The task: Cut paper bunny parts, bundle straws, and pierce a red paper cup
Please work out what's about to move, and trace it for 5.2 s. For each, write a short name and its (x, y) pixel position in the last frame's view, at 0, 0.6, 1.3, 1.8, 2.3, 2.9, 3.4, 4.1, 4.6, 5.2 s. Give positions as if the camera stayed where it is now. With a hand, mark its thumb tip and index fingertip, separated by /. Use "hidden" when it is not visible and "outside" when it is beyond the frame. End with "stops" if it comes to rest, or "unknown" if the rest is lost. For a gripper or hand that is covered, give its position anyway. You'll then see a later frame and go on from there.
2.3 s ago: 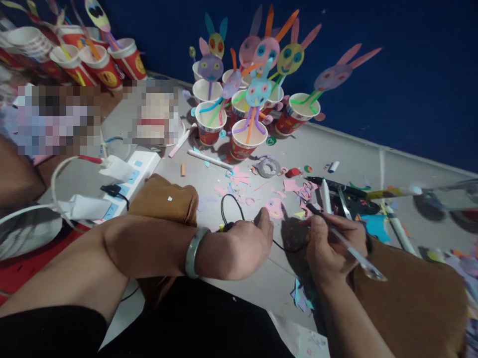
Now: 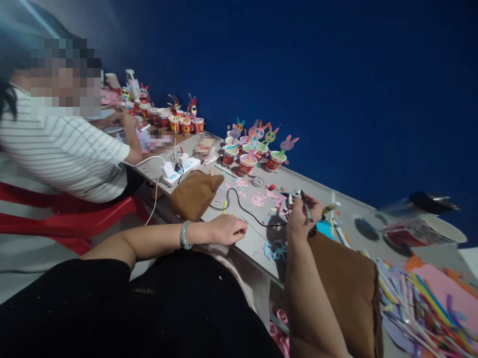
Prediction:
clear pen with black tip: hidden (332, 214) (291, 242) (274, 238) stops
left hand: (241, 233)/(241, 235) (257, 233)/(250, 232) (269, 244)/(263, 242) (252, 218)/(249, 220) (242, 176)/(246, 176) (242, 181)/(243, 183) (230, 180)/(227, 182) (233, 180)/(235, 187) (235, 180)/(233, 183) (252, 177)/(253, 178)

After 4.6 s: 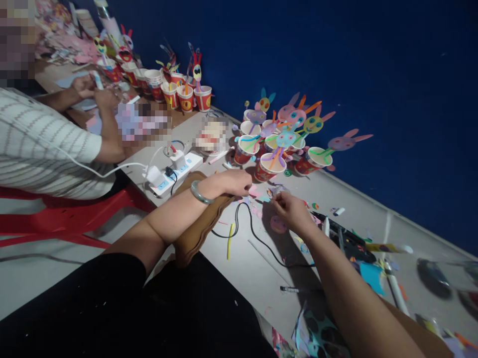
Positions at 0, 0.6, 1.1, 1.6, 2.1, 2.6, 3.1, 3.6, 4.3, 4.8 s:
small light blue paper piece: hidden (277, 200) (273, 193) (271, 188) (268, 183) (266, 179) (281, 183) (270, 193) (307, 205) (305, 211)
left hand: (247, 193)/(243, 194) (274, 199)/(276, 200) (273, 194)/(267, 196) (263, 167)/(258, 167) (263, 167)/(261, 162) (267, 167)/(265, 166) (276, 176)/(269, 176) (263, 185)/(264, 186) (303, 206)/(302, 204) (298, 207)/(298, 204)
right hand: (271, 201)/(271, 203) (276, 200)/(278, 210) (267, 197)/(268, 205) (254, 193)/(254, 194) (251, 188)/(249, 188) (268, 184)/(271, 187) (277, 189)/(283, 188) (266, 195)/(270, 200) (319, 213)/(325, 220) (301, 213)/(308, 222)

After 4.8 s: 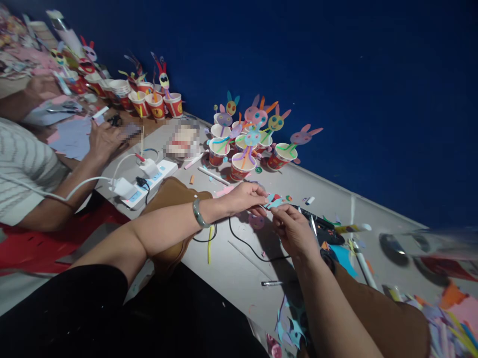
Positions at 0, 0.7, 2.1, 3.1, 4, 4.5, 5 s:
left hand: (269, 201)/(268, 198) (267, 204)/(266, 198) (243, 231)/(237, 231) (247, 221)/(244, 225) (234, 207)/(234, 212) (225, 204)/(229, 211) (230, 202)/(232, 208)
right hand: (270, 207)/(279, 214) (267, 207)/(275, 215) (258, 220)/(249, 207) (277, 239)/(271, 228) (270, 254)/(262, 248) (263, 247)/(256, 243) (271, 265)/(260, 263)

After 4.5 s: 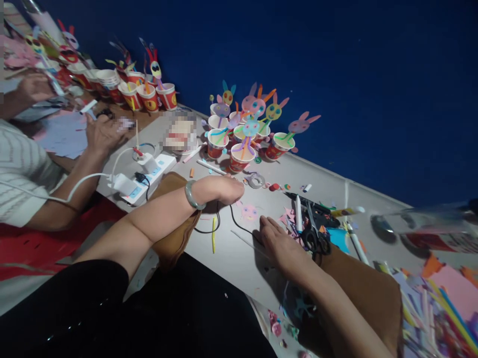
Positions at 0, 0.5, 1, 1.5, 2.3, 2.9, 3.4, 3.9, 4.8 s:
left hand: (226, 196)/(231, 202) (231, 193)/(233, 199) (243, 214)/(242, 218) (247, 205)/(244, 211) (238, 191)/(238, 194) (264, 216)/(261, 211) (270, 211)/(264, 213) (267, 211)/(262, 215) unknown
right hand: (264, 235)/(257, 231) (273, 250)/(263, 250) (269, 226)/(261, 217) (276, 231)/(271, 228) (277, 225)/(271, 229) (274, 204)/(276, 212) (276, 202)/(276, 211) (271, 204)/(274, 210) (274, 208)/(273, 206)

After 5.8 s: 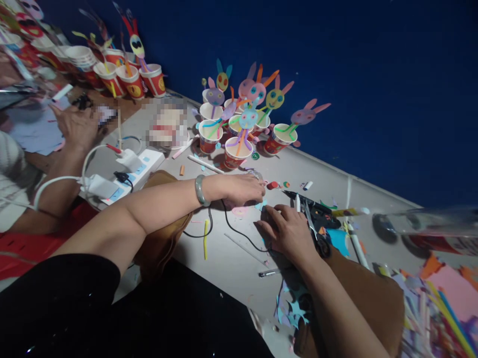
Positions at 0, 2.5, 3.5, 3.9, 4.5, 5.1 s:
yellow glue pen with white tip: (351, 211) (291, 215) (268, 203) (275, 210) (271, 204) (273, 203)
left hand: (244, 200)/(250, 206) (249, 197)/(259, 201) (249, 198)/(250, 203) (247, 200)/(256, 204) stops
right hand: (261, 219)/(264, 208) (280, 214)/(282, 209) (258, 204)/(262, 205) (261, 210)/(266, 212) (258, 204)/(263, 207) (261, 203)/(266, 205)

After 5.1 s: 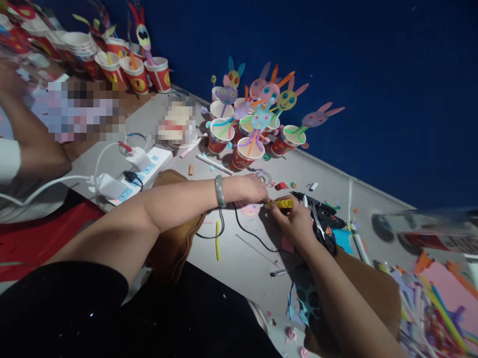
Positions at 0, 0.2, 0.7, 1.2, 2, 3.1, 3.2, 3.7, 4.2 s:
yellow glue pen with white tip: (282, 204) (282, 206) (290, 207) (293, 213) (296, 211) (285, 205) (283, 207) (345, 225) (349, 231)
right hand: (272, 204)/(276, 205) (272, 206)/(276, 208) (279, 206)/(284, 208) (282, 212)/(288, 215) (284, 209)/(288, 214) (274, 205)/(279, 208) (271, 206)/(277, 209) (336, 218)/(341, 223) (341, 232)/(352, 229)

